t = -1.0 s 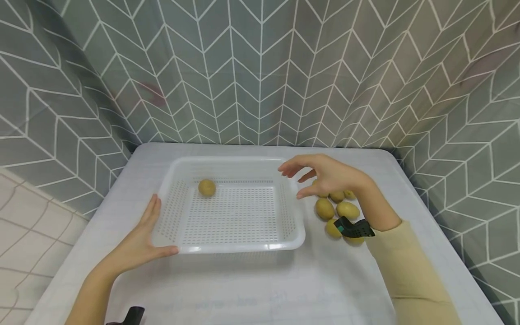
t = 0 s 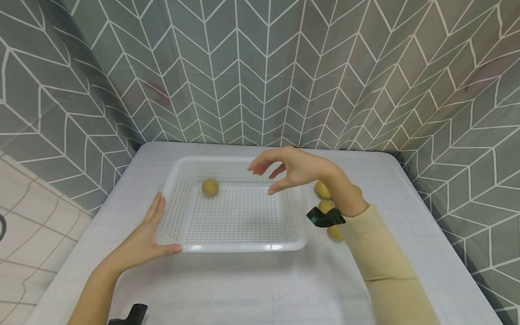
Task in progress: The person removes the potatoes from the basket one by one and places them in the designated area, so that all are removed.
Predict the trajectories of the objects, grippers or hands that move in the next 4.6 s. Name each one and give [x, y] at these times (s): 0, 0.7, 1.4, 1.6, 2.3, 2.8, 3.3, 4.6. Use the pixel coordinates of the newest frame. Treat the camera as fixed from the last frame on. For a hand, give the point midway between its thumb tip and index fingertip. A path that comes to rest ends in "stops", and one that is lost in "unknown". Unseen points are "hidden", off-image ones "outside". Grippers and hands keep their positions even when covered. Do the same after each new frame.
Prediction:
right hand: [257, 183] [230, 181] [211, 185] [208, 186] [203, 185] [201, 188] [204, 192] [209, 193]

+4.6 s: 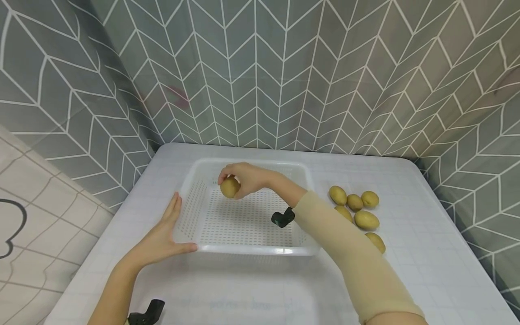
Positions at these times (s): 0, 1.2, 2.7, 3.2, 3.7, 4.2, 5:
round yellow-brown potato: [230, 187] [259, 173] [331, 179] [352, 189] [368, 199] [383, 208] [392, 231]
right hand: [225, 193] [254, 178] [327, 183] [348, 193] [366, 203] [381, 212] [390, 234]

